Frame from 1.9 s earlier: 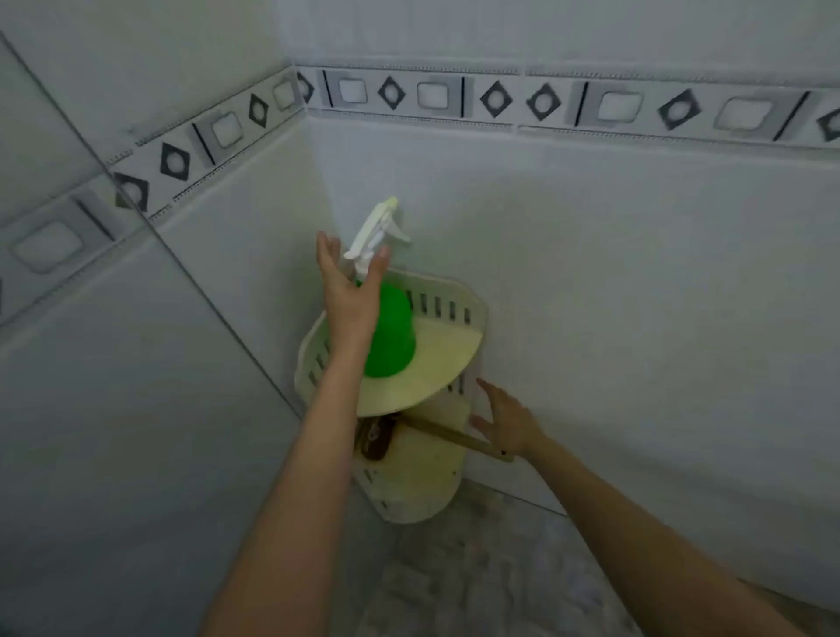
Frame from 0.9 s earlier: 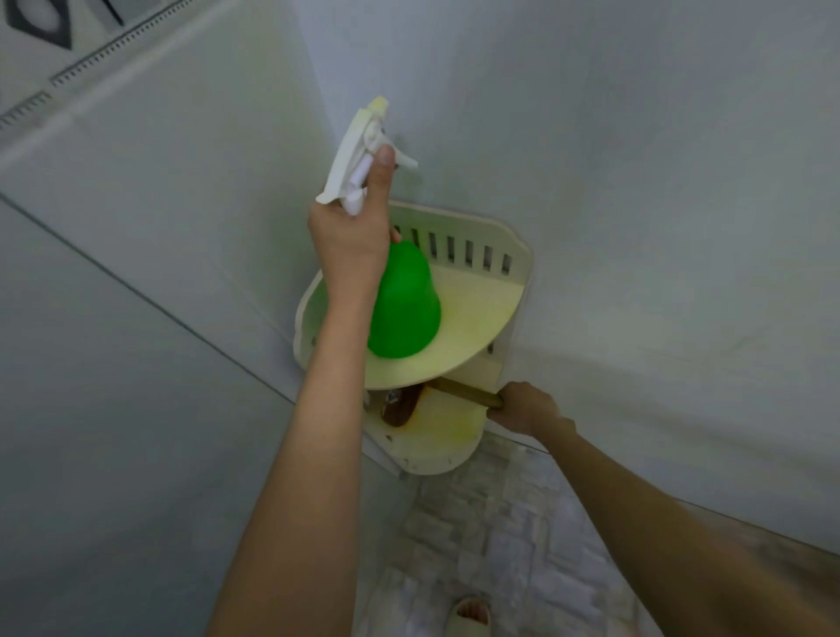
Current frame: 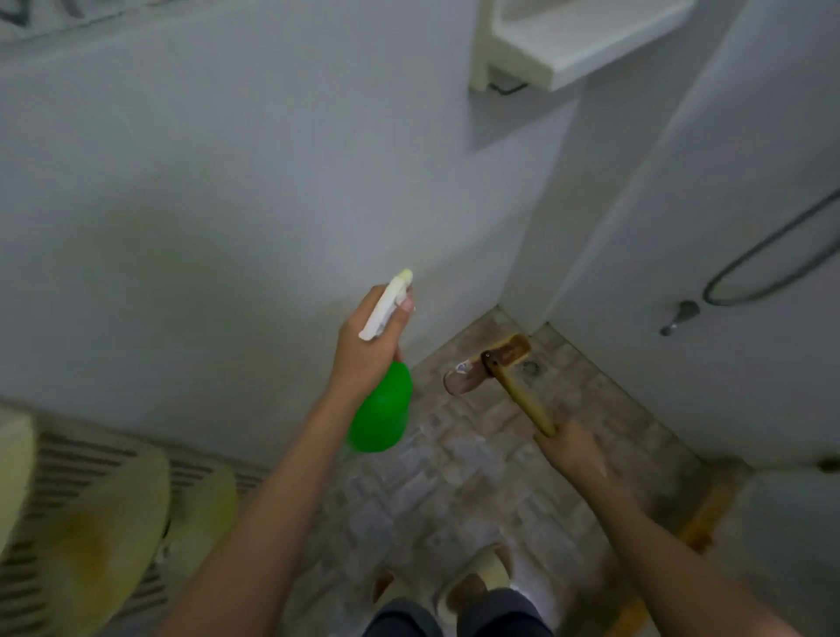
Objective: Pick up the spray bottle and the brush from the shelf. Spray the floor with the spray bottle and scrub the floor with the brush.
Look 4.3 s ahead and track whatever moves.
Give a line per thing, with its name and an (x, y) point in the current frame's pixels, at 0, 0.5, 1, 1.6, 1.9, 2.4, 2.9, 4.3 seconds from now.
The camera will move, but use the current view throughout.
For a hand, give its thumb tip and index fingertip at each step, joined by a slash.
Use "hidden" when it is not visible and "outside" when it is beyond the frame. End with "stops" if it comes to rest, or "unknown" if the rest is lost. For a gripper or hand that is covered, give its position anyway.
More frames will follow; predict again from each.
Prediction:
green spray bottle: (385, 391) (550, 396) (523, 434) (508, 455) (509, 449) (511, 439) (531, 430) (542, 421)
wooden scrub brush: (491, 364) (665, 408) (640, 452) (622, 459) (611, 467) (611, 449) (608, 453) (660, 447)
left hand: (407, 298)/(413, 291) (611, 348)/(615, 348) (587, 424)/(578, 429) (570, 456)/(552, 461) (571, 445)/(554, 453) (573, 431)/(559, 437) (580, 410)/(567, 420) (583, 396)/(585, 409)
right hand: (535, 433)/(547, 448) (654, 468)/(653, 486) (625, 482)/(619, 493) (627, 487)/(633, 481) (625, 487)/(626, 490) (622, 472)/(624, 469) (635, 466)/(632, 469) (648, 467)/(657, 462)

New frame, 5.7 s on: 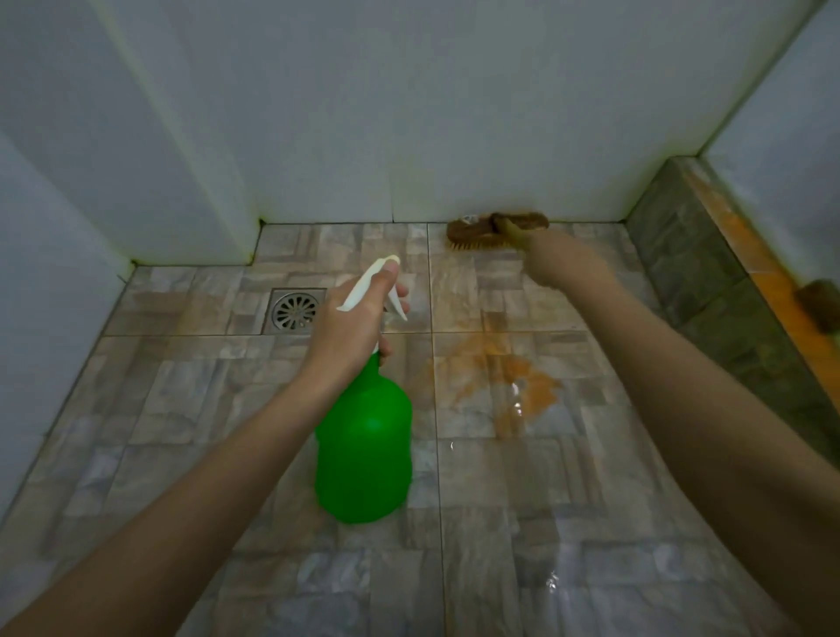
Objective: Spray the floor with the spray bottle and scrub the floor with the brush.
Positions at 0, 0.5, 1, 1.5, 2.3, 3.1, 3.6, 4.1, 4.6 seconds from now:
green spray bottle: (365, 414) (393, 417) (411, 426) (418, 461) (461, 553) (390, 554) (330, 559) (344, 527) (321, 543)
wooden scrub brush: (499, 229) (526, 295) (571, 245) (620, 333) (678, 428) (549, 390) (504, 392) (500, 360) (533, 287)
left hand: (388, 257)/(408, 284) (421, 259)/(440, 296) (446, 269)/(464, 309) (471, 300)/(487, 337) (548, 390)/(555, 414) (478, 386)/(485, 419) (430, 389)/(424, 415) (413, 360)/(407, 415) (402, 366)/(411, 412)
right hand: (542, 256)/(510, 225) (579, 280)/(571, 285) (625, 302)/(594, 266) (685, 375)/(658, 349) (733, 484)/(697, 423) (594, 441)/(564, 380) (546, 449)/(528, 392) (534, 403)/(510, 350) (548, 321)/(541, 276)

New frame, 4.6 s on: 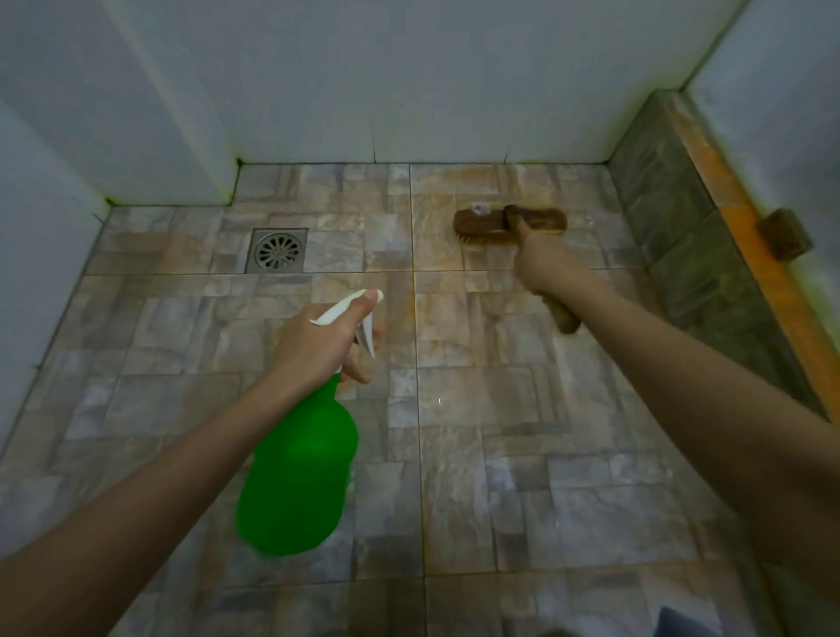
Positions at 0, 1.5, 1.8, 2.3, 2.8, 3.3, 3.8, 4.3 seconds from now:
green spray bottle: (304, 443) (323, 475) (349, 476) (402, 487) (441, 438) (402, 410) (380, 363) (338, 356)
wooden scrub brush: (511, 222) (569, 304) (514, 362) (634, 373) (630, 317) (599, 240) (578, 228) (475, 182)
left hand: (378, 286)/(388, 332) (409, 320)/(421, 351) (445, 325)/(447, 357) (523, 351)/(512, 372) (558, 305)/(547, 339) (493, 276)/(495, 310) (439, 231)/(450, 255) (381, 216)/(398, 235)
right hand: (524, 256)/(519, 212) (599, 362)/(590, 312) (565, 427)/(543, 371) (668, 432)/(649, 373) (656, 366)/(643, 315) (618, 279)/(609, 236) (586, 264)/(587, 223) (498, 221)/(491, 183)

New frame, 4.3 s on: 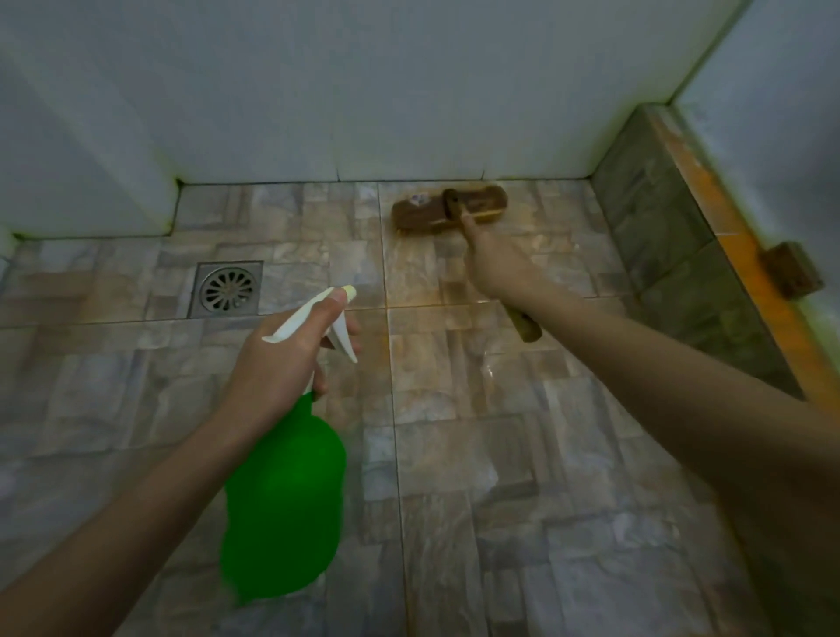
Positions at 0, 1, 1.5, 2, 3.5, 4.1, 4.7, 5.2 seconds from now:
green spray bottle: (289, 466) (69, 504) (12, 543) outside outside outside outside outside
wooden scrub brush: (451, 208) (332, 212) (254, 229) (184, 307) (3, 298) (54, 301) (112, 315) (167, 316)
left hand: (339, 282)/(362, 296) (86, 287)/(129, 320) (11, 311)/(58, 331) outside outside outside outside outside
right hand: (478, 251)/(469, 208) (354, 247)/(342, 198) (275, 268)/(263, 216) (224, 355)/(201, 296) (58, 342)/(18, 291) (130, 294)/(85, 279) (191, 324)/(146, 296) (220, 364)/(184, 309)

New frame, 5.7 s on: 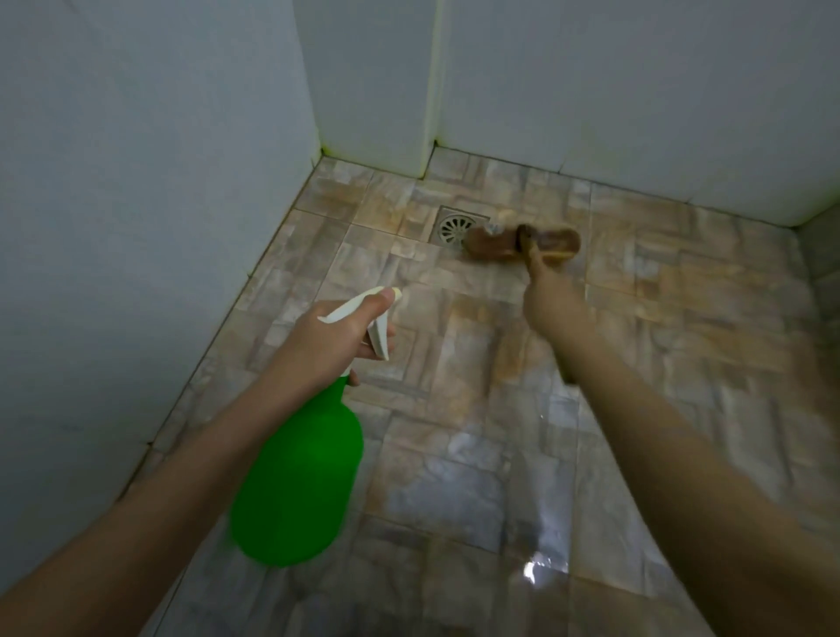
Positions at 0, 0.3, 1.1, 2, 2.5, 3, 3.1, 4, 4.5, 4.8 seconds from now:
green spray bottle: (304, 449) (318, 488) (353, 483) (313, 412) (314, 401) (328, 406) (336, 409) (397, 407) (397, 388) (392, 383)
wooden scrub brush: (524, 243) (572, 322) (579, 327) (494, 312) (469, 304) (485, 306) (492, 269) (590, 292) (592, 235) (564, 263)
left hand: (395, 285)/(401, 308) (438, 341)/(424, 389) (460, 337)/(445, 380) (380, 253)/(390, 293) (363, 241)/(379, 270) (383, 253)/(396, 297) (397, 255)/(408, 299) (470, 260)/(477, 293) (459, 246)/(476, 282) (452, 245)/(465, 278)
right hand: (538, 292)/(530, 237) (580, 382)/(584, 327) (591, 381)/(593, 325) (515, 366)/(506, 305) (487, 371)/(481, 308) (508, 372)/(496, 309) (510, 318)/(497, 262) (601, 343)/(599, 287) (606, 277)/(602, 228) (573, 319)/(575, 270)

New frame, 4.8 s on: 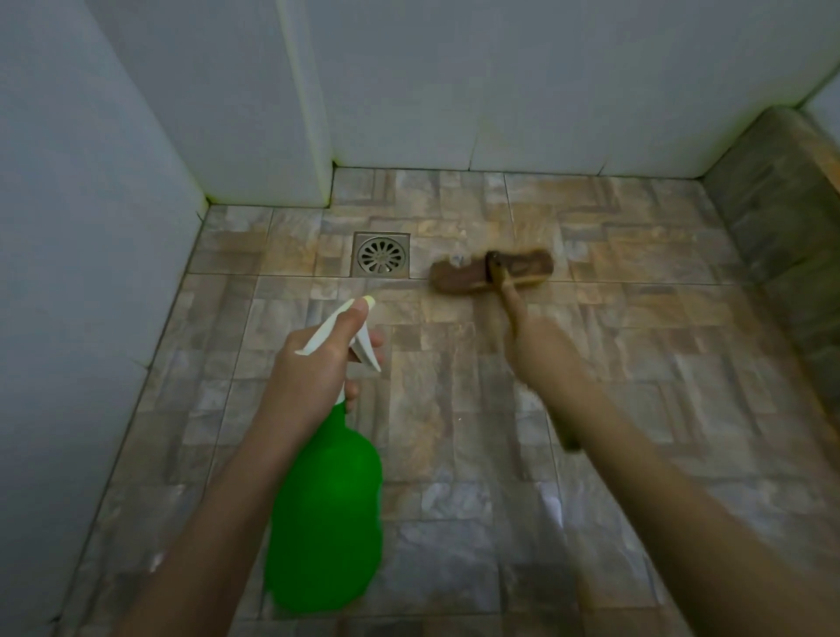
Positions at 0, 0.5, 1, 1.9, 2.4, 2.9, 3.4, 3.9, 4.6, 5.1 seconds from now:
green spray bottle: (327, 479) (284, 514) outside outside outside outside outside outside (171, 590) (244, 581)
wooden scrub brush: (493, 271) (454, 347) (453, 500) (319, 575) (227, 532) (186, 400) (212, 291) (297, 251) (338, 243) (450, 221)
left hand: (361, 295)/(385, 328) (311, 316)/(340, 362) (270, 458)/(304, 486) outside/(89, 635) outside outside/(48, 562) (34, 447)/(109, 485) (63, 412)/(149, 441) (166, 374)/(229, 409) (281, 357)/(320, 387)
right hand: (517, 327)/(507, 275) (487, 426)/(472, 352) (502, 600)/(468, 502) outside/(335, 575) (314, 593)/(246, 525) (253, 462)/(206, 400) (271, 338)/(229, 290) (343, 269)/(298, 234) (388, 285)/(353, 237) (481, 243)/(457, 205)

